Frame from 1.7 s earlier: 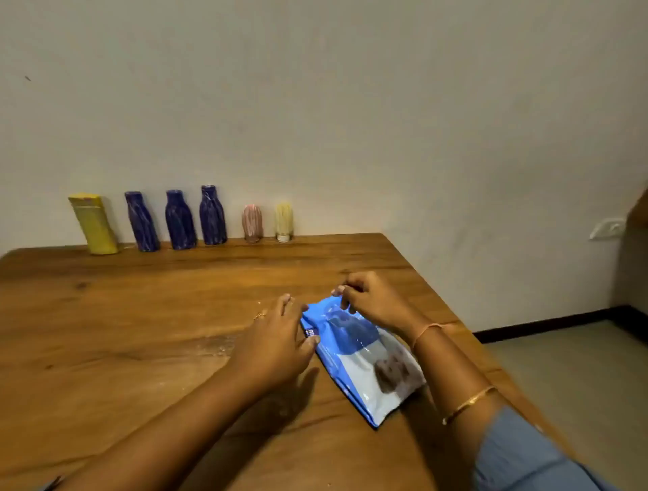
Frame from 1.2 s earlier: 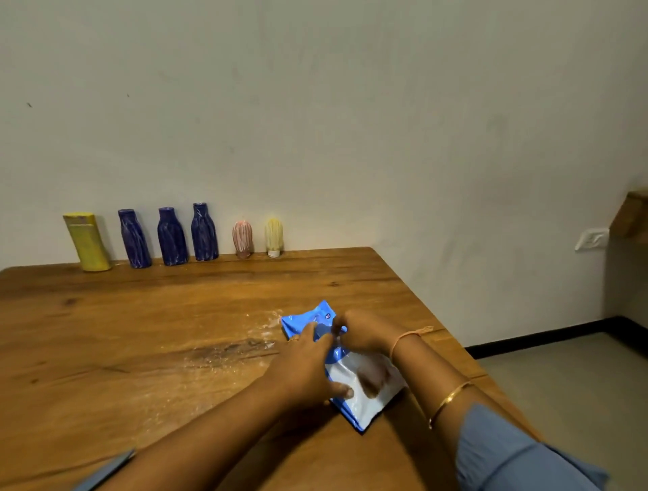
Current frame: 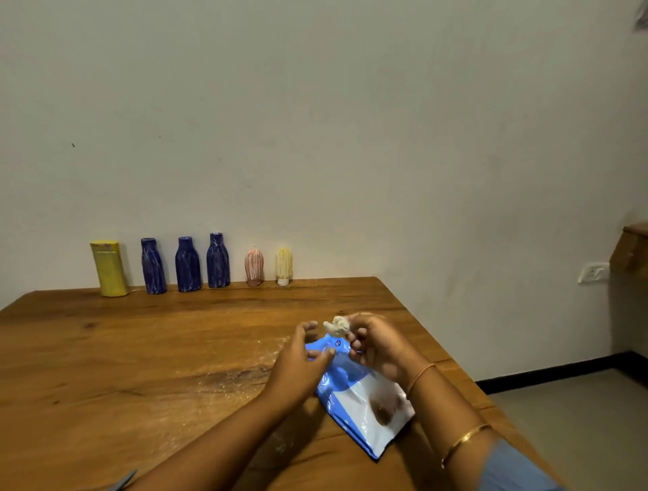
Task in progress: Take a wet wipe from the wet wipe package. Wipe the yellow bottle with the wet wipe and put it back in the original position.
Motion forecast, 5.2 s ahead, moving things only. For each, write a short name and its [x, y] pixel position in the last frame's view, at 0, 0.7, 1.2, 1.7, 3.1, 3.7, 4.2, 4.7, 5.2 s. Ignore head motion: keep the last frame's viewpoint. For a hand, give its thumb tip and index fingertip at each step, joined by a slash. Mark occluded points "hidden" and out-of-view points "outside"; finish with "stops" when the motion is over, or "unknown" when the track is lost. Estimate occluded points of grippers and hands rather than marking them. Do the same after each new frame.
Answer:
white wet wipe: [337, 326] [203, 329] [158, 310] [194, 274] [248, 351] [195, 404] [179, 402] [230, 384] [229, 391]
flat yellow bottle: [109, 268] [109, 268] [109, 268] [110, 268] [225, 414] [234, 407] [233, 407] [228, 412] [232, 412]
left hand: [333, 347]/[321, 320] [188, 327]/[199, 326] [122, 281]/[120, 289] [108, 244]/[106, 227] [184, 415]/[184, 396] [189, 451]/[187, 391] [189, 439]/[191, 392] [195, 453]/[191, 387] [199, 454]/[194, 388]
right hand: [348, 331]/[339, 324] [216, 315]/[213, 331] [153, 299]/[149, 309] [194, 266]/[194, 266] [254, 345]/[244, 354] [199, 426]/[186, 392] [158, 436]/[172, 378] [236, 386]/[231, 373] [245, 401]/[228, 381]

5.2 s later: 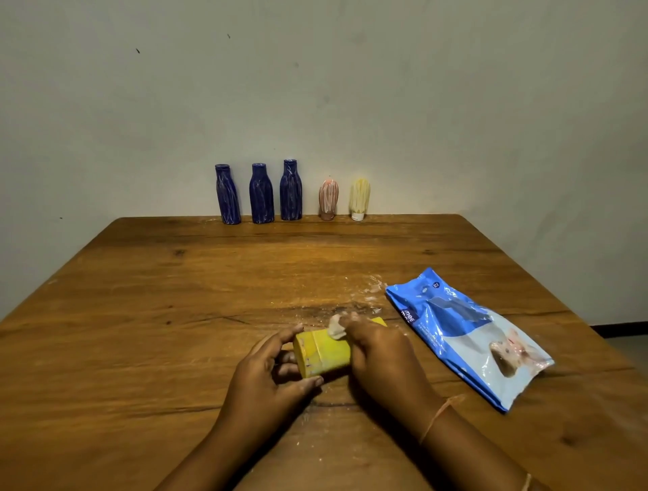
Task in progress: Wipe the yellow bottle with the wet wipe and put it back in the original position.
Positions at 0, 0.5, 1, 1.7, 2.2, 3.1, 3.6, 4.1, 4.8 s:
white wet wipe: [337, 327] [295, 343] [307, 338] [297, 348] [341, 326] [295, 352] [302, 356] [322, 347] [315, 347]
left hand: [319, 386]/[308, 323] [311, 371]/[306, 324] [313, 375]/[308, 323] [311, 374]/[304, 321] [318, 372]/[302, 317] [305, 372]/[301, 323] [308, 375]/[299, 324] [313, 375]/[301, 328] [316, 380]/[297, 331]
right hand: [355, 338]/[334, 317] [296, 345]/[286, 322] [320, 339]/[308, 313] [310, 359]/[292, 325] [346, 327]/[332, 299] [309, 362]/[287, 327] [315, 373]/[294, 337] [328, 354]/[315, 315] [328, 364]/[307, 330]

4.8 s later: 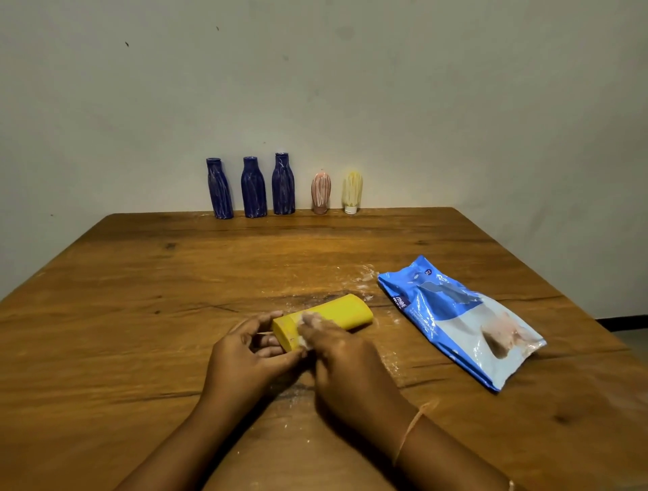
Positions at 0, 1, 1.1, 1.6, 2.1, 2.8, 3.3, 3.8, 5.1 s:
white wet wipe: [304, 330] [292, 334] [331, 312] [299, 339] [289, 329] [287, 323] [274, 329] [302, 315] [273, 326]
left hand: [305, 364]/[286, 316] [302, 358]/[294, 304] [308, 358]/[299, 312] [296, 351]/[302, 320] [288, 344]/[296, 311] [285, 345]/[295, 317] [281, 345]/[295, 325] [296, 358]/[288, 294] [291, 357]/[288, 312]
right hand: [316, 346]/[296, 314] [306, 346]/[284, 312] [340, 322]/[321, 297] [317, 348]/[291, 319] [301, 333]/[284, 299] [306, 334]/[286, 303] [292, 342]/[270, 315] [306, 316]/[298, 281] [281, 338]/[275, 307]

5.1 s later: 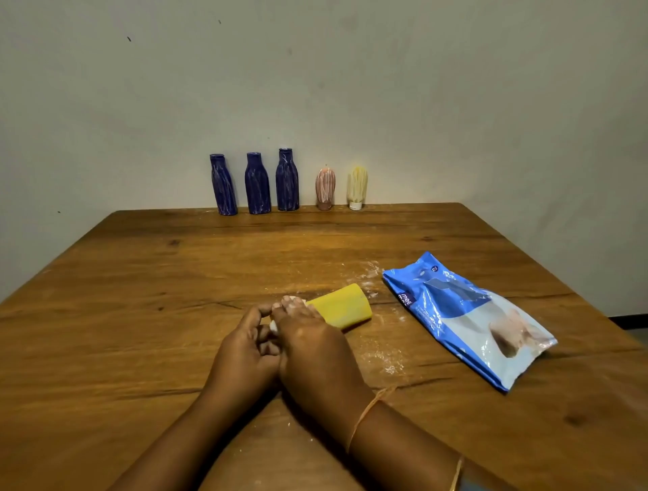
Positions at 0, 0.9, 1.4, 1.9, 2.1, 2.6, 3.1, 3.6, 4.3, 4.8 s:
white wet wipe: [276, 323] [332, 300] [273, 316] [297, 316] [290, 321] [287, 321] [293, 318] [332, 303] [326, 299] [354, 289]
left hand: [295, 354]/[291, 308] [302, 348]/[287, 299] [291, 344]/[288, 295] [296, 350]/[285, 297] [298, 351]/[286, 303] [298, 348]/[283, 304] [299, 347]/[282, 305] [302, 346]/[284, 305] [294, 324]/[299, 322] [295, 329]/[297, 320]
right hand: [284, 335]/[278, 303] [341, 317]/[327, 287] [282, 368]/[265, 326] [306, 333]/[293, 299] [306, 372]/[291, 325] [304, 367]/[285, 322] [307, 342]/[289, 306] [340, 313]/[323, 291] [340, 308]/[318, 291] [363, 297]/[347, 284]

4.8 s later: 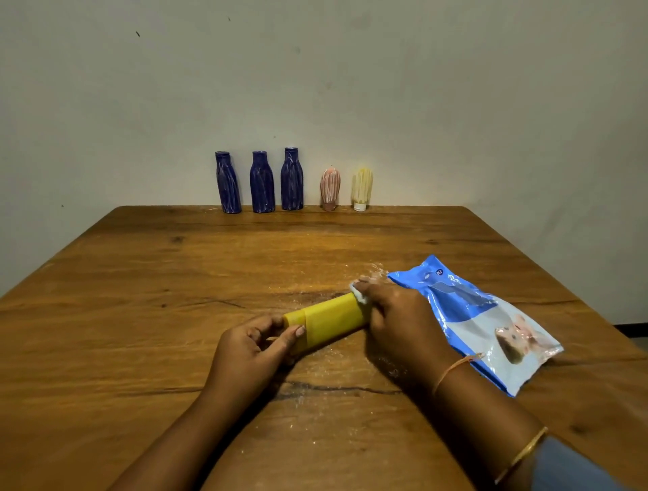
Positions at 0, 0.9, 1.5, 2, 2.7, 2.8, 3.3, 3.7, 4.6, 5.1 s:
white wet wipe: [358, 292] [286, 317] [323, 310] [357, 321] [368, 317] [336, 317] [374, 297] [343, 303] [359, 274] [356, 285]
flat yellow bottle: [327, 321] [335, 313] [324, 323] [330, 331] [337, 325] [341, 323] [334, 321] [336, 321] [350, 332] [343, 335]
left hand: [298, 331]/[301, 322] [293, 337]/[306, 322] [304, 353]/[299, 297] [310, 352]/[298, 298] [291, 342]/[299, 302] [296, 345]/[308, 312] [304, 342]/[301, 326] [313, 343]/[309, 324] [371, 328]/[333, 244] [355, 322]/[330, 262]
right hand: [367, 300]/[351, 287] [302, 337]/[283, 304] [332, 318]/[316, 295] [365, 331]/[350, 305] [380, 323]/[363, 304] [348, 339]/[329, 307] [382, 301]/[370, 285] [356, 320]/[335, 296] [366, 307]/[347, 264] [366, 313]/[352, 270]

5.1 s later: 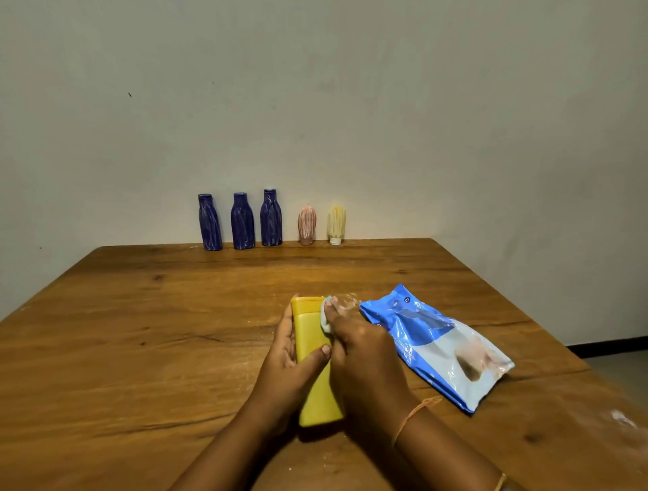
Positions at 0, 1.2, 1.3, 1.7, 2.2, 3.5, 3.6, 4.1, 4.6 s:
white wet wipe: [327, 314] [324, 318] [332, 312] [318, 302] [315, 305] [301, 309] [328, 298] [308, 303] [316, 302]
flat yellow bottle: [316, 360] [311, 362] [311, 361] [309, 351] [311, 358] [300, 348] [313, 354] [306, 365] [304, 368]
left hand: [327, 348]/[303, 294] [345, 355]/[307, 308] [342, 357]/[303, 305] [341, 351]/[304, 290] [343, 357]/[345, 320] [332, 357]/[316, 310] [344, 349]/[324, 309] [320, 331]/[323, 310] [302, 335]/[334, 333]
right hand: [336, 339]/[324, 299] [323, 318]/[323, 284] [325, 318]/[319, 290] [326, 304]/[320, 269] [324, 302]/[316, 272] [307, 315]/[296, 278] [331, 298]/[325, 275] [317, 304]/[306, 273] [323, 307]/[310, 279]

